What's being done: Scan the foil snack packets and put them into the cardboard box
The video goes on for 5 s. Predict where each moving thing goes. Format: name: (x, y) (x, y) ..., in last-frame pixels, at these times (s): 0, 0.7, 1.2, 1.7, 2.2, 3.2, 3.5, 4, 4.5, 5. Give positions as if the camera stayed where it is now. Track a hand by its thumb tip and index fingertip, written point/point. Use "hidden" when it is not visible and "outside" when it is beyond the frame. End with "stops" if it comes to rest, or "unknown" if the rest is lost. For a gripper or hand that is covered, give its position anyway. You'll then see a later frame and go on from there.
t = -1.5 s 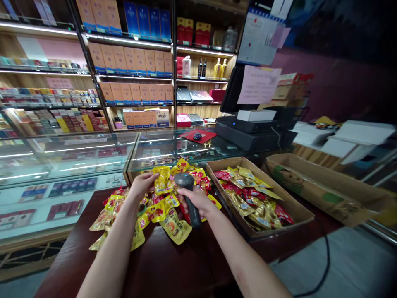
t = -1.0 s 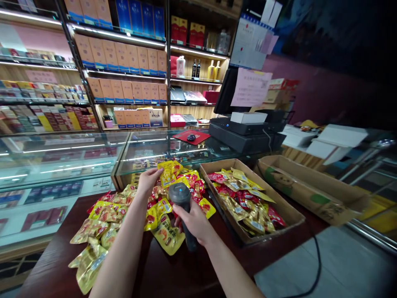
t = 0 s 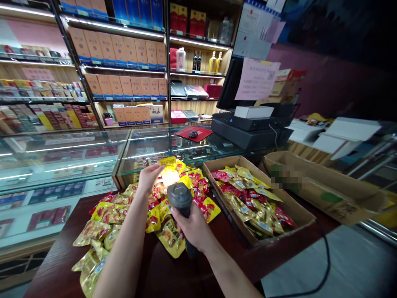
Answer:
dark gray barcode scanner: (183, 211) (195, 202) (252, 192) (311, 201) (205, 197) (179, 194) (178, 192) (187, 214) (182, 230) (180, 231)
yellow foil snack packet: (169, 171) (172, 170) (223, 177) (269, 189) stops
gold foil snack packet: hidden hidden hidden hidden hidden (163, 191) (159, 184) (163, 185) (163, 182) (162, 182)
left hand: (166, 166)/(164, 165) (169, 167)/(167, 169) (226, 171)/(220, 171) (262, 171)/(256, 168) (171, 178)/(169, 177) (162, 200)/(164, 186) (157, 190)/(162, 186) (159, 182)/(158, 187) (161, 180)/(160, 184) (159, 180)/(159, 182)
right hand: (173, 208)/(176, 209) (186, 198)/(187, 191) (245, 183)/(241, 179) (302, 188)/(294, 185) (197, 192)/(195, 188) (174, 185)/(173, 186) (171, 185)/(170, 182) (175, 209)/(177, 208) (168, 226)/(174, 225) (167, 228)/(172, 228)

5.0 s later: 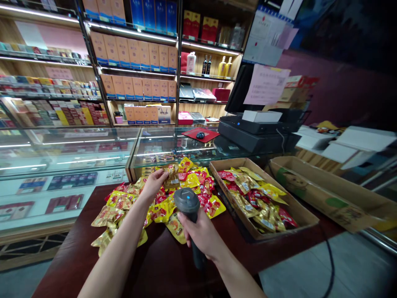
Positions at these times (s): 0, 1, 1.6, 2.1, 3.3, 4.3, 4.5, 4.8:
dark gray barcode scanner: (190, 218) (242, 185) (303, 180) (235, 183) (189, 199) (190, 207) (187, 214) (184, 218)
gold foil snack packet: (172, 175) hidden (269, 178) hidden hidden hidden hidden hidden
yellow foil snack packet: hidden hidden hidden hidden (173, 198) (168, 182) (168, 182) (167, 179)
right hand: (179, 213)/(183, 215) (234, 176)/(231, 176) (293, 171)/(291, 171) (227, 175)/(224, 173) (182, 197)/(183, 196) (182, 202)/(183, 200) (176, 209)/(179, 215) (173, 214)/(177, 222)

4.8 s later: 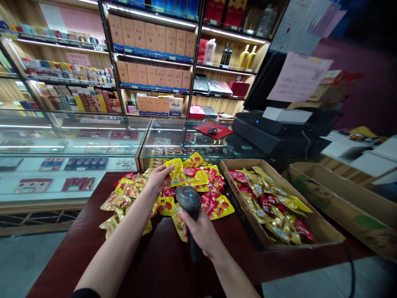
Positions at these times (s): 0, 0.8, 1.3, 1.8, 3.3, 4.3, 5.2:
dark gray barcode scanner: (191, 215) (191, 216) (191, 216) (193, 216) (269, 184) (215, 182) (216, 176)
yellow foil snack packet: (176, 172) (175, 171) (175, 171) (176, 171) hidden (266, 208) (266, 208)
yellow foil snack packet: hidden hidden hidden hidden hidden (199, 177) (200, 163)
left hand: (175, 167)/(174, 166) (175, 166)/(172, 166) (175, 166)/(172, 167) (176, 167)/(173, 166) (240, 160)/(230, 155) (198, 186)/(195, 173) (193, 160)/(197, 163)
right hand: (181, 210)/(183, 218) (181, 211)/(182, 221) (180, 212)/(182, 218) (183, 209)/(183, 215) (262, 176)/(258, 175) (207, 176)/(207, 176) (211, 172)/(207, 166)

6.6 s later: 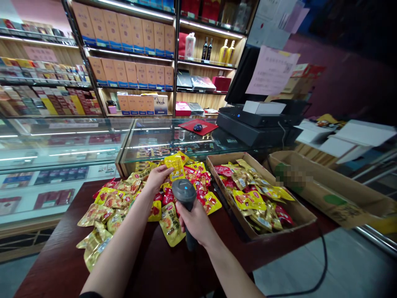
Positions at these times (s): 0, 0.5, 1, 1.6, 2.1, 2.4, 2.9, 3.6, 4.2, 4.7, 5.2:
dark gray barcode scanner: (187, 207) (187, 207) (201, 182) (260, 154) (252, 168) (210, 180) (192, 195) (191, 191) (195, 188) (198, 182) (194, 203)
yellow foil snack packet: (175, 167) (175, 167) (179, 168) (230, 154) (237, 161) (241, 165) stops
red foil snack packet: hidden hidden hidden hidden hidden hidden (174, 196) (172, 174) (173, 176) (178, 177) (172, 172)
left hand: (175, 169)/(174, 167) (175, 169)/(173, 169) (179, 171)/(178, 170) (240, 150)/(231, 149) (231, 161)/(223, 158) (183, 169)/(179, 165) (172, 193)/(167, 190) (168, 169)/(167, 175) (177, 184)/(177, 179) (175, 175)/(177, 176) (172, 170)/(170, 171)
right hand: (177, 202)/(178, 209) (178, 203)/(179, 211) (194, 178)/(194, 175) (253, 147)/(255, 149) (246, 158)/(244, 159) (203, 171)/(204, 172) (183, 190)/(183, 190) (184, 187)/(179, 181) (189, 183)/(186, 178) (197, 172)/(190, 171) (186, 198)/(185, 192)

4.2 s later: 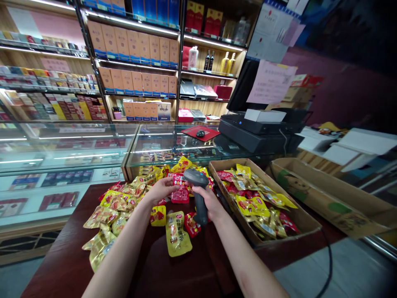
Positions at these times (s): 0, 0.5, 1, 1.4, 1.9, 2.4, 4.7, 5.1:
dark gray barcode scanner: (198, 192) (202, 186) (198, 206) (191, 223) (193, 223) (193, 224) (198, 186) (207, 185)
red foil snack packet: (177, 180) (182, 182) (176, 176) (177, 178) (177, 178) (177, 179) (232, 172) (232, 172)
red foil snack packet: (180, 195) hidden hidden hidden hidden hidden hidden (184, 185)
left hand: (181, 188)/(181, 183) (179, 179)/(180, 180) (177, 175)/(174, 176) stops
right hand: (193, 187)/(190, 182) (200, 177)/(194, 175) (190, 201)/(189, 196) (180, 218)/(182, 227) (180, 217)/(185, 223) (182, 218)/(185, 227) (191, 181)/(190, 181) (200, 181)/(199, 178)

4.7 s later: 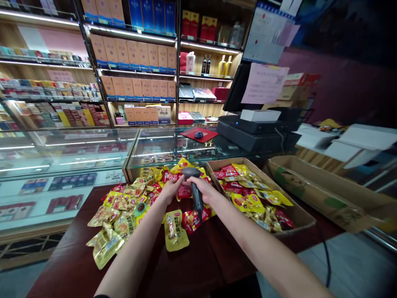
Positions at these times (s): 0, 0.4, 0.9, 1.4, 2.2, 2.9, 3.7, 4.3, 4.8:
dark gray barcode scanner: (195, 185) (202, 184) (194, 185) (194, 198) (187, 213) (196, 201) (249, 165) (215, 175) hidden
red foil snack packet: hidden (181, 184) (178, 176) (174, 176) (174, 174) (175, 175) (222, 167) (229, 171) (229, 171)
right hand: (188, 180)/(187, 180) (196, 180)/(195, 177) (188, 181)/(187, 178) (185, 193)/(185, 191) (176, 208)/(178, 212) (187, 195)/(187, 193) (240, 156)/(242, 159) (208, 166)/(209, 168) unknown

